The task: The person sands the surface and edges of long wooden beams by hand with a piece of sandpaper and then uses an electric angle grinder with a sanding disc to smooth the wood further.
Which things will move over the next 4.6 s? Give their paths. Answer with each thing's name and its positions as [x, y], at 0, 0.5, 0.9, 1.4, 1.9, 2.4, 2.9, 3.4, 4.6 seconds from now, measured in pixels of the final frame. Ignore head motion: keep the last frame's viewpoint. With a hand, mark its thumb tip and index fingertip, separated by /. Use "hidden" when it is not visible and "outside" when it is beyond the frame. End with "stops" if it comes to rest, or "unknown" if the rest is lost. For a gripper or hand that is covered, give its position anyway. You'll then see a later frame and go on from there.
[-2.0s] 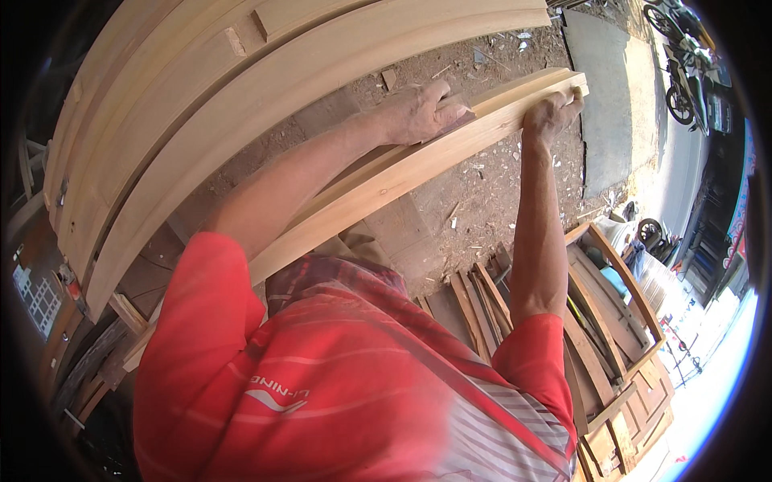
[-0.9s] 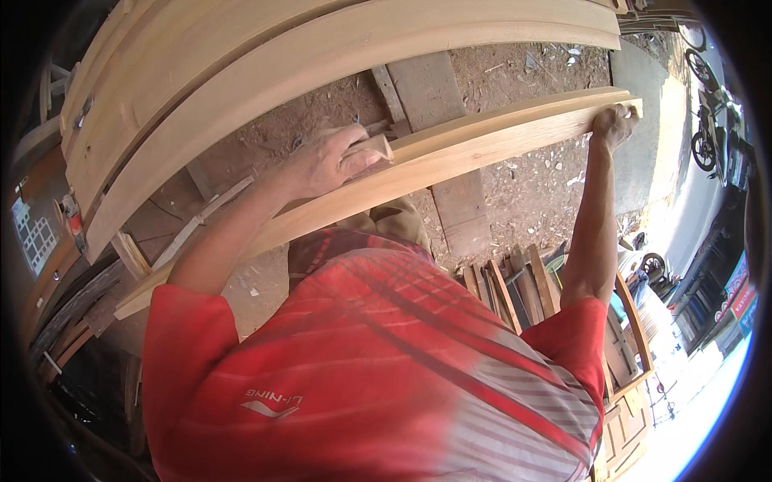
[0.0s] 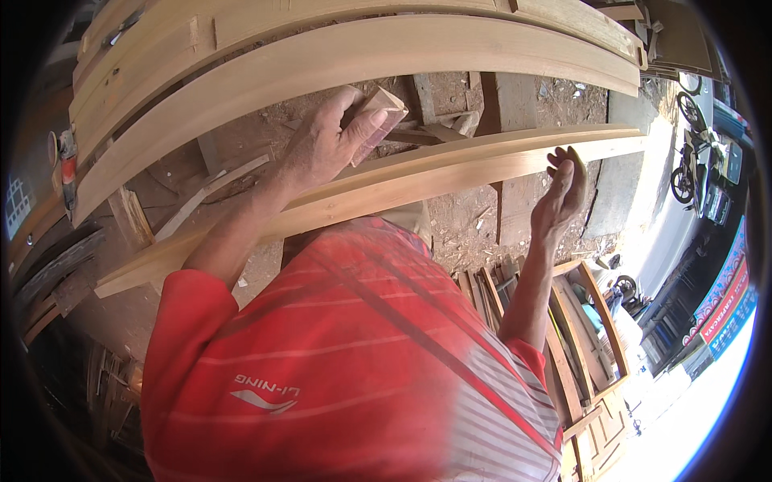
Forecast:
long plain wooden beam: [386, 184] [386, 184] [386, 184] [386, 184] [386, 184] [386, 184] [360, 172] [401, 143] [277, 140]
sandpaper-wrapped block: [376, 123] [395, 182] [429, 186] [445, 172] [445, 166] [361, 186] [496, 138] [590, 135] [370, 190]
left hand: [380, 119]/[367, 114] [400, 209]/[380, 182] [424, 223]/[414, 187] [313, 242]/[288, 205] [169, 249]/[153, 233] [227, 232]/[197, 208] [234, 231]/[210, 210] [224, 232]/[202, 209] [147, 320]/[146, 313]
right hand: [567, 162]/[568, 145] [383, 198]/[403, 152] [421, 199]/[445, 152] [441, 183]/[452, 174] [424, 168]/[450, 156] [354, 200]/[370, 180] [489, 140]/[501, 142] [583, 131]/[587, 139] [354, 191]/[377, 196]

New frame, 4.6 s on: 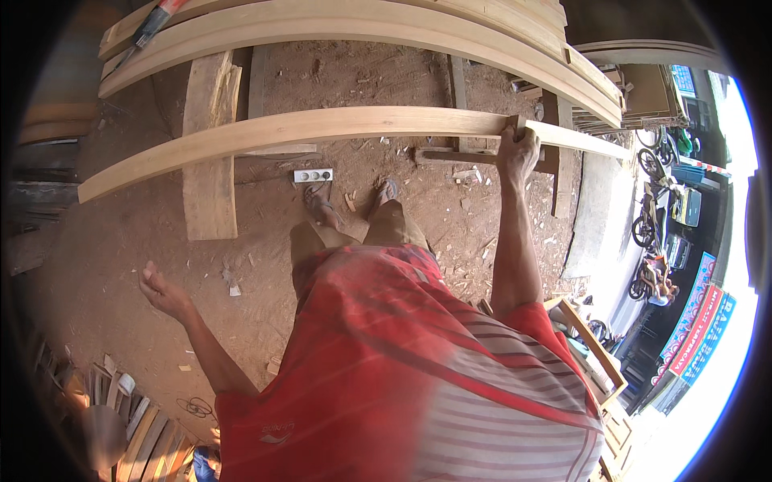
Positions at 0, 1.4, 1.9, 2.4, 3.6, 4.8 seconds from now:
long plain wooden beam: [368, 120] [368, 120] [368, 120] [368, 120] [368, 120] [385, 173]
sandpaper-wrapped block: [516, 127] [172, 153] [158, 154] [120, 173] [528, 134] [434, 151]
left hand: [146, 262]/[142, 258] [254, 216]/[209, 191] [253, 230]/[207, 193] [256, 219]/[205, 186] [259, 169]/[241, 115] [304, 191]/[309, 149]
right hand: [508, 124]/[514, 135] [186, 157]/[175, 141] [165, 163]/[159, 150] [124, 178]/[115, 167] [510, 130]/[517, 141] [438, 156]/[447, 156]

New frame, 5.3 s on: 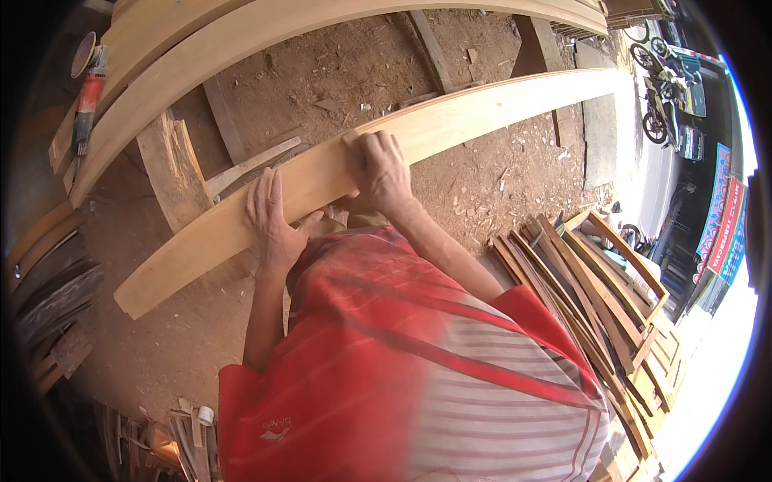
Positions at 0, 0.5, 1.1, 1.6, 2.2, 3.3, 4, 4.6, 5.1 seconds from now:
long plain wooden beam: [338, 167] [331, 171] [402, 138] [489, 104] [462, 98] [381, 31] [376, 22] [383, 22] [447, 20]
sandpaper-wrapped block: [356, 146] [364, 133] [459, 107] [559, 108] [563, 95] [547, 50] [553, 52] [547, 46] [545, 46]
left hand: [314, 215]/[279, 171] [241, 239]/[199, 208] [254, 225]/[219, 186] [297, 212]/[322, 209] [277, 189]/[291, 171] [247, 106]/[258, 110] [244, 104]/[261, 110] [246, 104]/[256, 111] [243, 107]/[252, 111]
right hand: [368, 145]/[378, 141] [363, 143]/[376, 141] [466, 109]/[477, 115] [564, 108]/[557, 111] [564, 91]/[556, 94] [547, 43]/[543, 51] [546, 36]/[543, 44] stops

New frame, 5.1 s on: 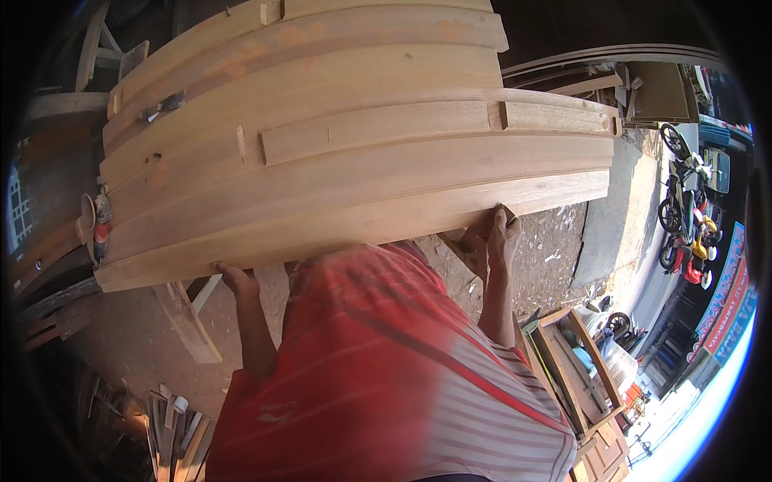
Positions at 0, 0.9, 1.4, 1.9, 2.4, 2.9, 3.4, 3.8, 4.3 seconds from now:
long plain wooden beam: [362, 225] [349, 220] [332, 221] [373, 234] [383, 237] [337, 235] stops
sandpaper-wrapped block: [501, 218] [500, 219] [390, 195] [376, 185] stops
left hand: [213, 258]/[225, 248] [215, 253]/[228, 246] [216, 256]/[233, 249] [214, 263]/[229, 257] [214, 261]/[226, 257] [229, 261]/[232, 265] [245, 276]/[231, 287] [189, 260]/[172, 269] [125, 222]/[99, 224]
right hand: [503, 211]/[499, 213] [502, 210]/[500, 215] [385, 189]/[391, 171] [457, 121]/[476, 106] [463, 120]/[483, 105] [515, 80]/[526, 77] [487, 80]/[502, 60] [432, 113]/[439, 83] [397, 134]/[405, 103]

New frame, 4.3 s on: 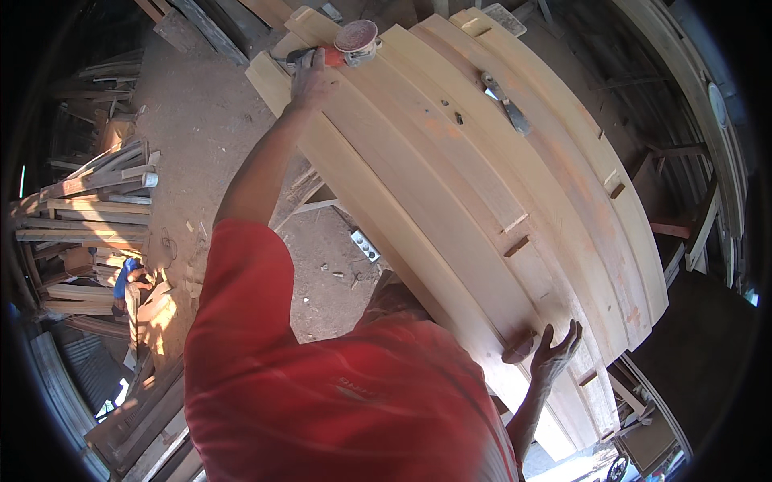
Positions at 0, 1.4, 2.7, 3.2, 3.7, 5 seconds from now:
long notched wooden beam: [515, 237] [515, 237] [515, 237] [519, 238] [502, 213] [413, 299]
red angle grinder: [330, 55] [301, 90] [310, 88] stops
left hand: [342, 82]/[325, 47] [314, 101]/[316, 73] [391, 249]/[372, 223] [437, 264]/[424, 245] [479, 184]/[477, 183] [372, 298]/[399, 271]
right hand: [552, 329]/[575, 322] [545, 320]/[559, 314] [597, 361]/[594, 369] [613, 367]/[608, 375] [626, 382]/[627, 375] [586, 414]/[578, 420]

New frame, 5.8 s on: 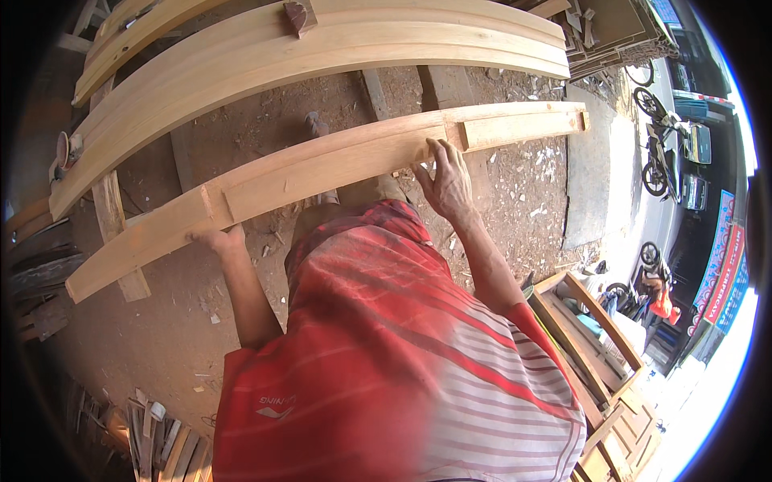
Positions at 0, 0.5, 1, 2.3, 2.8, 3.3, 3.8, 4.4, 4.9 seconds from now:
long notched wooden beam: [241, 193] [239, 187] [231, 207] [270, 153] [245, 190] [175, 235] [180, 231] stops
red angle grinder: [65, 157] [65, 157] [65, 157] [65, 157] [65, 157] [65, 157] [65, 159] [75, 149] [35, 227]
left hand: [183, 237]/[198, 200] [181, 232]/[197, 205] [272, 295]/[278, 296] [185, 335]/[190, 330] [98, 303]/[101, 297] [96, 278]/[102, 277] [77, 184]/[68, 165] [73, 155]/[68, 139] [44, 235]/[37, 229]
right hand: [417, 163]/[436, 135] [414, 166]/[438, 143] [383, 163]/[406, 133] [298, 150]/[309, 141] [257, 194]/[281, 186] [273, 206]/[293, 206] [230, 328]/[239, 329] [209, 351]/[209, 355] [210, 329]/[216, 333]

